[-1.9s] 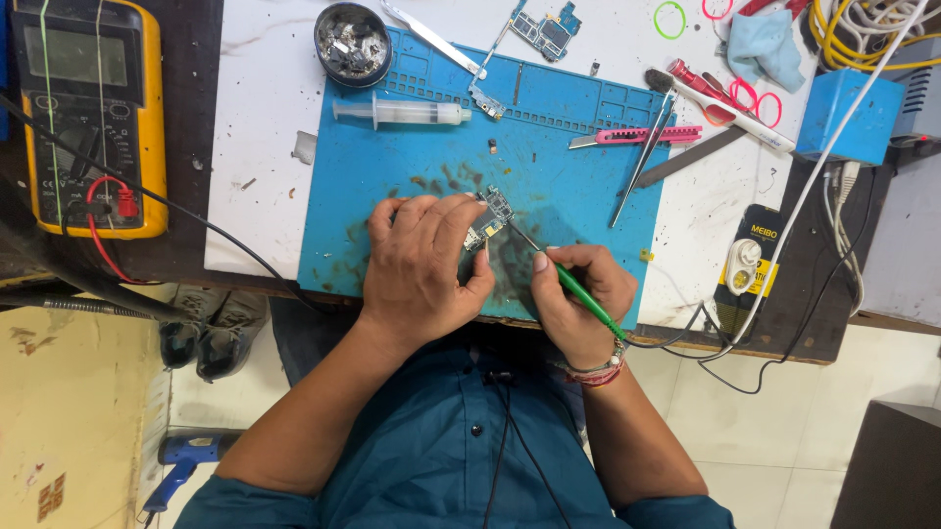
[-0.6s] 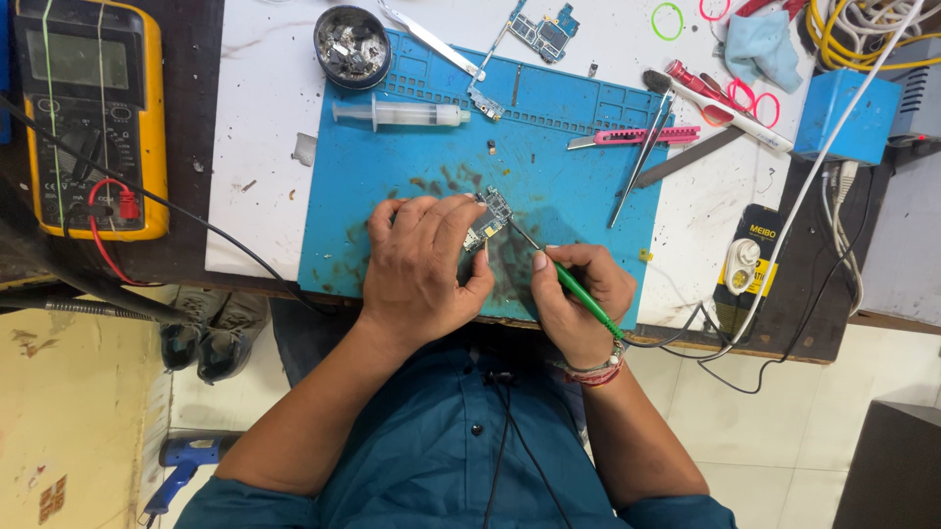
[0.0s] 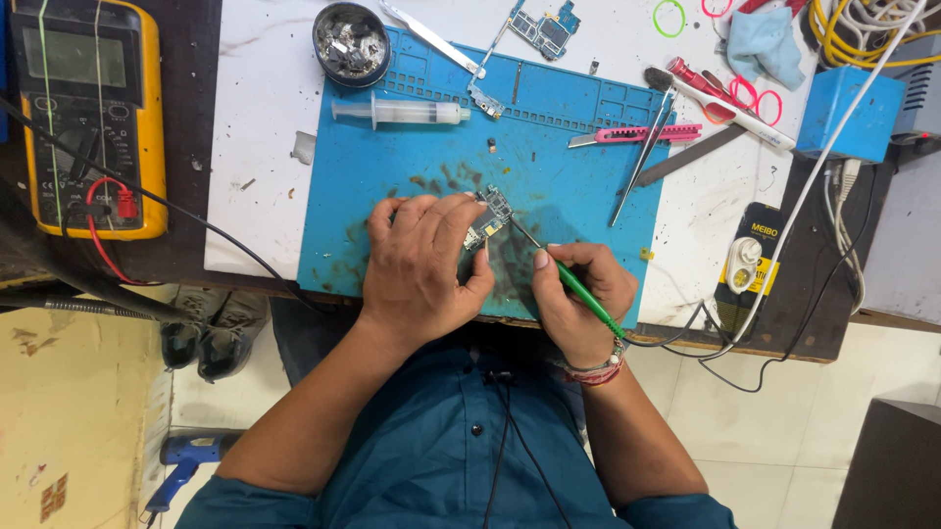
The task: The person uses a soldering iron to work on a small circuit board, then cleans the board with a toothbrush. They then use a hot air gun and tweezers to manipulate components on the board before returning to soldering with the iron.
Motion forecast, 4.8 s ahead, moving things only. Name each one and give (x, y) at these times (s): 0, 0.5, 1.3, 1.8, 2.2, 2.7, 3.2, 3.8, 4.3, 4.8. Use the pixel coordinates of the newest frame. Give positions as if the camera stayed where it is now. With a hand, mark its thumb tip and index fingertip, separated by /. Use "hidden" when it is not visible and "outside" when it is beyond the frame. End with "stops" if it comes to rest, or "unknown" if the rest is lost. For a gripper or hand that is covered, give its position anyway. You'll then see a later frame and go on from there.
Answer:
green soldering iron: (573, 285) (574, 285) (574, 285) (573, 284) (573, 285) (573, 287) (572, 287) (854, 307) outside outside
right hand: (543, 250)/(555, 254) (544, 250)/(557, 252) (544, 249)/(558, 252) (543, 249)/(557, 253) (545, 251)/(557, 252) (541, 252)/(552, 254) (541, 255)/(553, 257) (819, 245)/(822, 248) outside outside

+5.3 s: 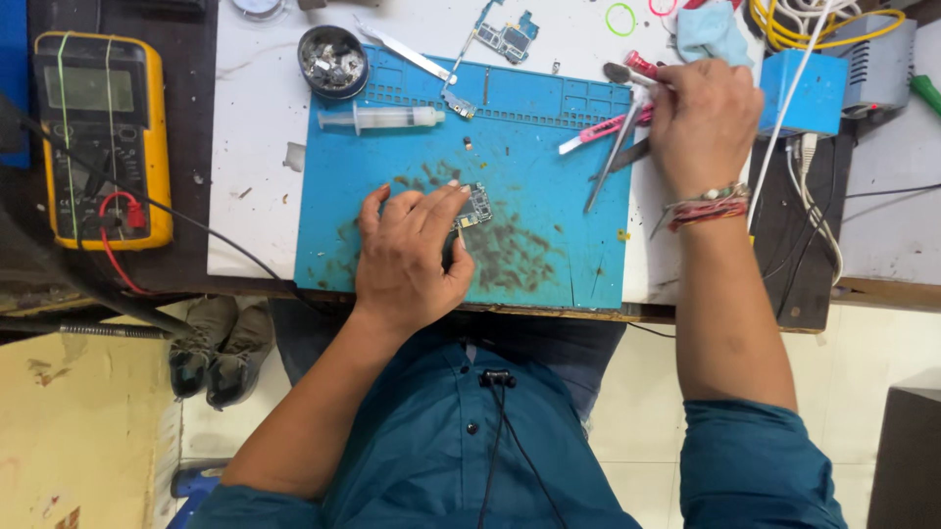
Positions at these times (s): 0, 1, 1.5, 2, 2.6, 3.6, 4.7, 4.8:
red and white toothbrush: (665, 88) (566, 213) (561, 213) (555, 213) (565, 210) (558, 227) (563, 224) (561, 233)
pink utility knife: (606, 128) (632, 111) stops
red-handled screwdriver: (650, 71) (700, 73) stops
left hand: (458, 244)/(462, 189) (463, 242)/(465, 214) (468, 239)/(464, 217) (468, 241)/(466, 212) (478, 235)/(466, 208) (481, 251)/(475, 197) stops
right hand: (660, 90)/(661, 79) (537, 222)/(528, 209) (541, 225)/(524, 211) (536, 225)/(520, 211) (536, 194)/(539, 176) (529, 228)/(497, 204) stops

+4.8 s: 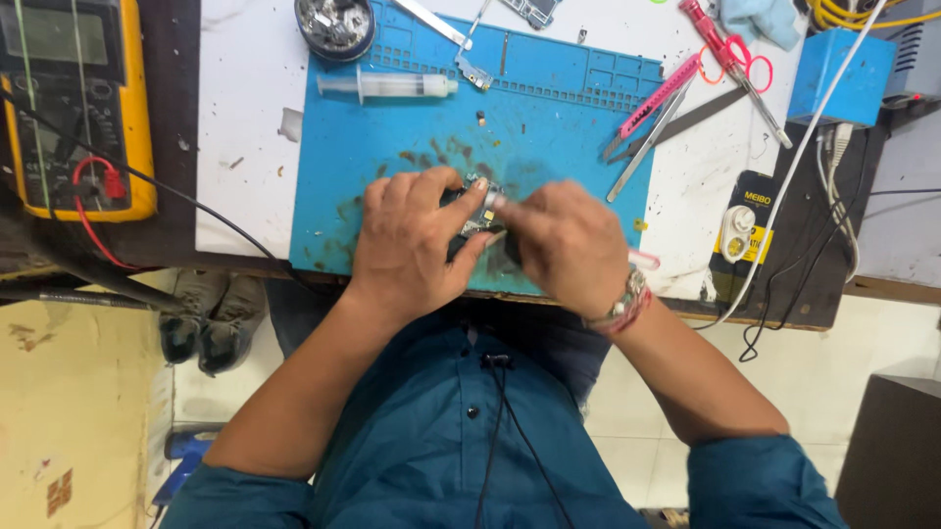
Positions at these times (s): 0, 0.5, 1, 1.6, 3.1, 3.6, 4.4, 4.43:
red and white toothbrush: (570, 232) (569, 237) (568, 235) (575, 215) (578, 224) (579, 229) (562, 248) (562, 252)
right hand: (529, 225)/(498, 201) (527, 227)/(497, 201) (526, 223)/(497, 199) (528, 216)/(501, 194) (529, 233)/(499, 207) (527, 239)/(497, 212) (509, 251)/(482, 228) (511, 251)/(485, 228)

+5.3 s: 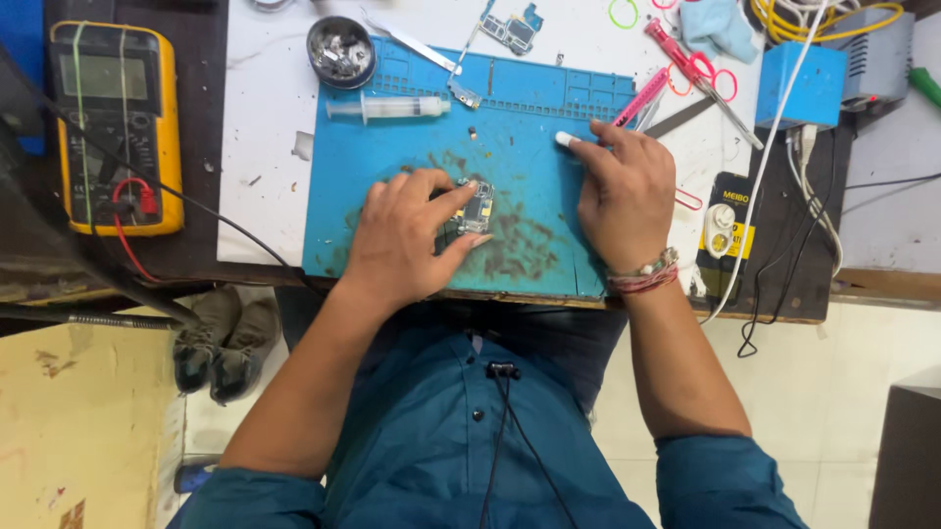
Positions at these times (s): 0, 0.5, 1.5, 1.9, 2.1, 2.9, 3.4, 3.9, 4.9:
black and yellow hot air gun: hidden hidden (433, 230) (471, 235) (418, 252) (376, 105) (403, 86) (397, 93) (390, 86)
long metal tweezers: (648, 116) (648, 116) (648, 116) (648, 116) (648, 116) (620, 160) (703, 86) (632, 238) (554, 221)
left hand: (484, 239)/(474, 183) (256, 234)/(186, 210) (370, 305)/(342, 266) (454, 346)/(430, 304) (405, 310)/(357, 227) (355, 19)/(354, 50) (415, 24)/(397, 54) (415, 29)/(402, 59) (402, 14)/(394, 46)
right hand: (587, 163)/(573, 140) (526, 216)/(540, 194) (449, 295)/(433, 280) (457, 263)/(439, 232) (423, 282)/(413, 264) (659, 148)/(632, 125) (733, 105)/(736, 88) (589, 222)/(597, 206) (526, 200)/(532, 172)

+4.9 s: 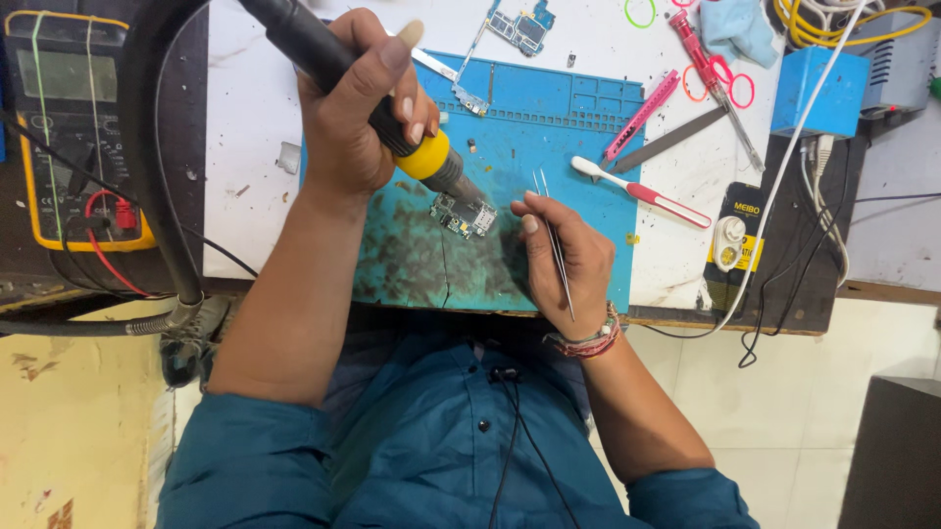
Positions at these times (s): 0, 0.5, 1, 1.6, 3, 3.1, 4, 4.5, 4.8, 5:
black and yellow hot air gun: (382, 115) (420, 91) (462, 91) (435, 86) (421, 88) (422, 88) (410, 75) stops
long metal tweezers: (556, 247) (551, 212) (553, 222) (553, 216) (551, 213) (550, 213) (539, 216) stops
left hand: (393, 41)/(385, 73) (444, 8)/(435, 37) (546, 72)/(485, 101) (507, 65)/(463, 95) (490, 55)/(449, 84) (489, 55)/(449, 83) (482, 41)/(440, 76) stops
right hand: (527, 219)/(532, 192) (520, 193)/(529, 149) (517, 215)/(523, 191) (518, 222)/(523, 205) (507, 220)/(510, 203) stops

